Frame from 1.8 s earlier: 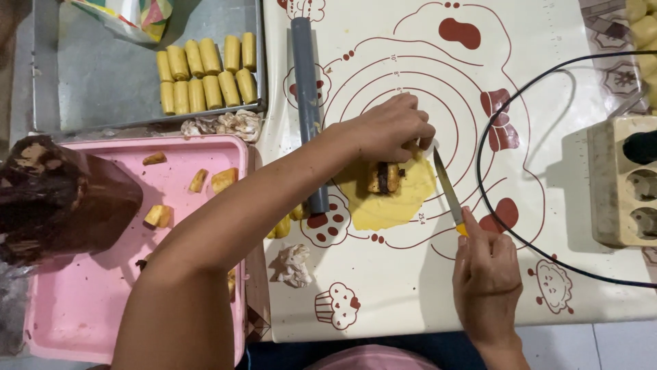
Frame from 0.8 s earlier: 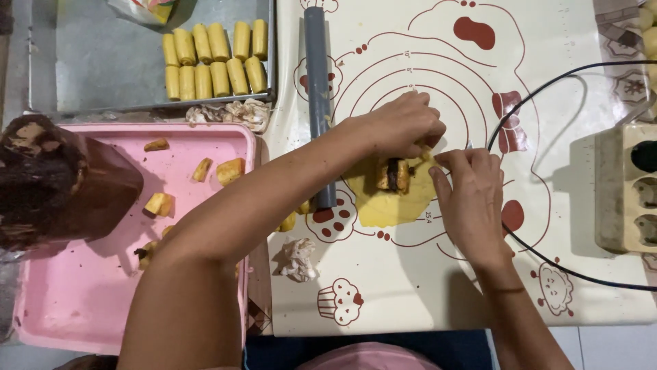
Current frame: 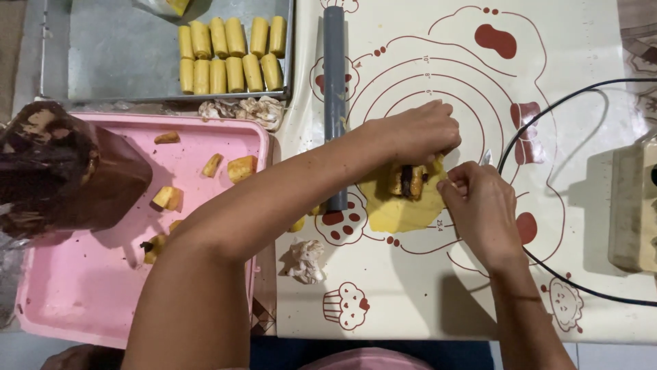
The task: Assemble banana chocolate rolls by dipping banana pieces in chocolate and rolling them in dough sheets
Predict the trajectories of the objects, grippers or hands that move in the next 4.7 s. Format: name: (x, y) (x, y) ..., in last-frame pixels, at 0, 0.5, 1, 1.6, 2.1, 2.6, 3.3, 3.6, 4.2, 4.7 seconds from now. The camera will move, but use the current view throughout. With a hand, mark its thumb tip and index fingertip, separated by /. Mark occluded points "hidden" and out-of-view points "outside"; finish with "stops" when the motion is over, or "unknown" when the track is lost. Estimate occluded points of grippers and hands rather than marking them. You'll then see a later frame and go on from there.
yellow dough sheet with banana chocolate filling: (407, 185) (408, 185) (408, 185) (407, 186) (406, 186) (406, 187) (401, 185) (399, 183) (397, 176) (388, 182)
left hand: (425, 155)/(433, 152) (425, 159)/(433, 155) (421, 156)/(429, 155) (420, 158)/(429, 155) (416, 157)/(425, 156) (412, 153)/(423, 154) (399, 151)/(407, 154) (397, 152)/(404, 156) (378, 136)/(385, 129) (350, 172)/(325, 172)
right hand: (444, 189)/(449, 184) (440, 195)/(450, 188) (434, 197)/(447, 186) (433, 196)/(443, 188) (430, 195)/(437, 187) (425, 194)/(432, 185) (406, 189)/(409, 176) (409, 200)/(404, 179) (424, 203)/(417, 172) (407, 214)/(405, 179)

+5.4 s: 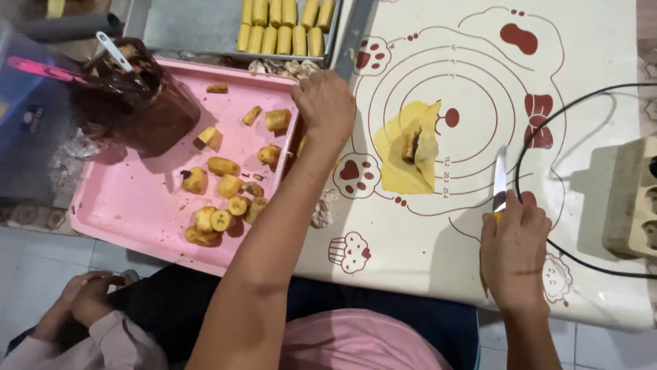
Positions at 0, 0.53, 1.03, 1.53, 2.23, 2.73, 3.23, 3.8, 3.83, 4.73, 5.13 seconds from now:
knife with yellow handle: (499, 211) (467, 244) (492, 163) (521, 72) (354, 167) (408, 84) (393, 78) (399, 80) (400, 80) (406, 78) (415, 81)
crumpled white tissue: (321, 211) (321, 206) (321, 202) (319, 200) (327, 167) (301, 170) (277, 173) stops
grey pipe rolling pin: (352, 43) (322, 42) stops
left hand: (340, 91)/(325, 89) (366, 163)/(356, 153) (323, 225)/(320, 214) (332, 213)/(323, 185) (319, 174)/(316, 166) (313, 195)/(315, 176) (359, 150)/(345, 151) (363, 138)/(346, 136) (363, 138)/(345, 135) (367, 136)/(350, 139) (368, 137)/(355, 141)
right hand: (488, 220)/(509, 194) (462, 253)/(458, 239) (563, 306)/(546, 286) (501, 76)/(484, 68) (351, 164)/(347, 164) (398, 92)/(390, 90) (393, 84)/(380, 90) (398, 95)/(384, 100) (404, 94)/(384, 99) (409, 94)/(384, 95) (412, 97)/(396, 97)

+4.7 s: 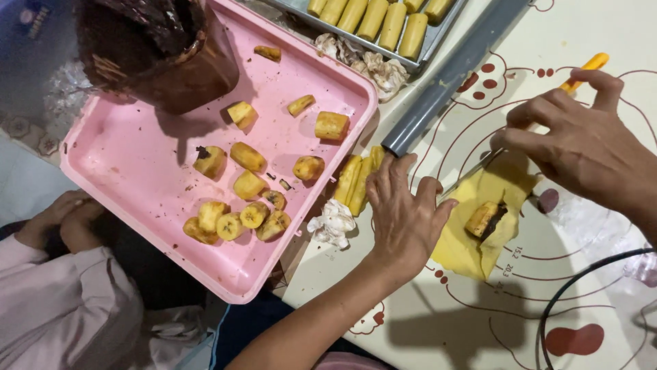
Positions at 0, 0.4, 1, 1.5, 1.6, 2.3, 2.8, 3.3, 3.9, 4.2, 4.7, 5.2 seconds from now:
knife with yellow handle: (530, 123) (540, 132) (532, 130) (533, 131) (530, 132) (520, 130) (518, 132) (524, 135) (530, 140) (531, 139) (537, 138) (560, 145)
left hand: (456, 200)/(432, 192) (457, 201)/(437, 197) (453, 198)/(443, 198) (460, 205)/(439, 198) (458, 205)/(440, 204) (457, 205)/(450, 201) (453, 209)/(447, 207) (456, 214)/(451, 212) (457, 218)/(456, 223) (459, 219)/(458, 222) (462, 227)/(458, 218) (476, 244)/(476, 248)
right hand: (532, 158)/(498, 147) (533, 162)/(511, 153) (532, 167)/(511, 145) (539, 163)/(504, 157) (536, 165)/(503, 157) (524, 167)/(495, 162) (525, 181)/(494, 167) (532, 178)/(503, 168) (535, 207)/(503, 164) (529, 192)/(510, 165) (531, 184)/(514, 167) (557, 173)/(536, 169)

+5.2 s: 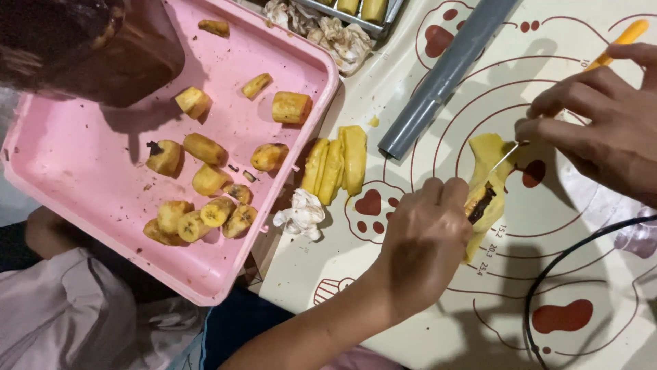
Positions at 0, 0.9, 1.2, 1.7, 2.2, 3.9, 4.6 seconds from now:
knife with yellow handle: (560, 105) (556, 141) (574, 148) hidden hidden hidden outside
yellow dough sheet with banana chocolate filling: (480, 199) (484, 190) (485, 198) (502, 208) (501, 201) (500, 200) (517, 205)
left hand: (461, 229)/(461, 234) (475, 252)/(485, 209) (457, 232)/(452, 199) (457, 226)/(445, 221) (469, 241)/(461, 239) (492, 164)/(516, 150) (524, 208)/(495, 198)
right hand: (555, 138)/(531, 135) (561, 156)/(535, 145) (573, 171)/(551, 155) unknown

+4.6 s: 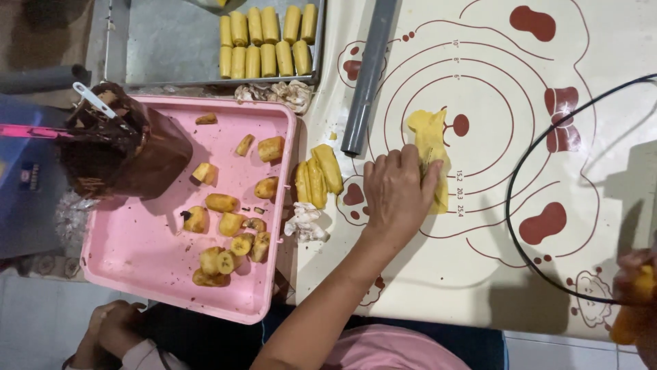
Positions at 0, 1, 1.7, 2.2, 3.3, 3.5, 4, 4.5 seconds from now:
knife with yellow handle: (634, 303) (515, 96) (451, 100) (450, 104) (496, 193) (488, 194) (506, 195) (496, 133)
yellow dough sheet with banana chocolate filling: (432, 161) (422, 166) (419, 169) (421, 166) (421, 173) stops
left hand: (437, 161)/(417, 164) (397, 142)/(408, 119) (401, 142)/(408, 128) (397, 148)/(405, 123) (401, 227)/(402, 201) (414, 229)/(408, 207) (433, 224)/(433, 194) (412, 197)/(410, 170)
right hand: (643, 267)/(633, 258) (511, 94)/(503, 87) (413, 119)/(435, 94) (419, 124)/(436, 97) (473, 205)/(479, 190) (484, 198)/(474, 193) (500, 201)/(494, 191) (491, 135)/(496, 123)

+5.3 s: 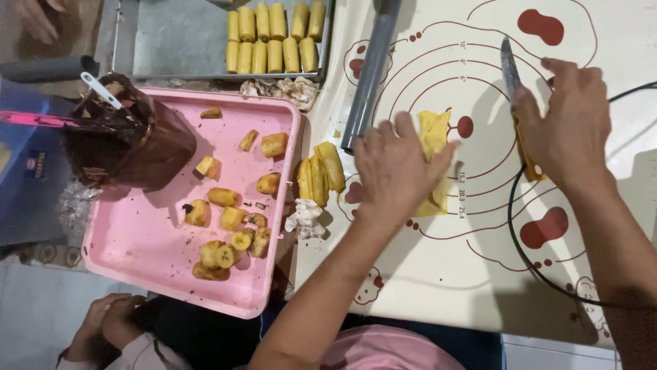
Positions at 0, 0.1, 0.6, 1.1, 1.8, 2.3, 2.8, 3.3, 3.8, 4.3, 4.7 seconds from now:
grey pipe rolling pin: (373, 67) (373, 65) (364, 66) (348, 100) (362, 108) stops
plump wrapped dough roll: hidden hidden (412, 32) (412, 32) (418, 26) (530, 139) outside outside outside outside outside
left hand: (454, 141)/(407, 128) (396, 102)/(363, 97) (374, 105)/(356, 120) (363, 143)/(343, 152) (379, 143)/(380, 137) (504, 135)/(519, 119) outside (582, 361)/(602, 318) (535, 338)/(554, 300) (539, 340)/(557, 301) (539, 340)/(560, 301)
right hand: (526, 93)/(550, 63) (556, 97)/(568, 67) (552, 145)/(545, 132) (442, 62)/(452, 22) (408, 42)/(400, 13) (495, 188)/(533, 82) (617, 240)/outside outside outside outside outside

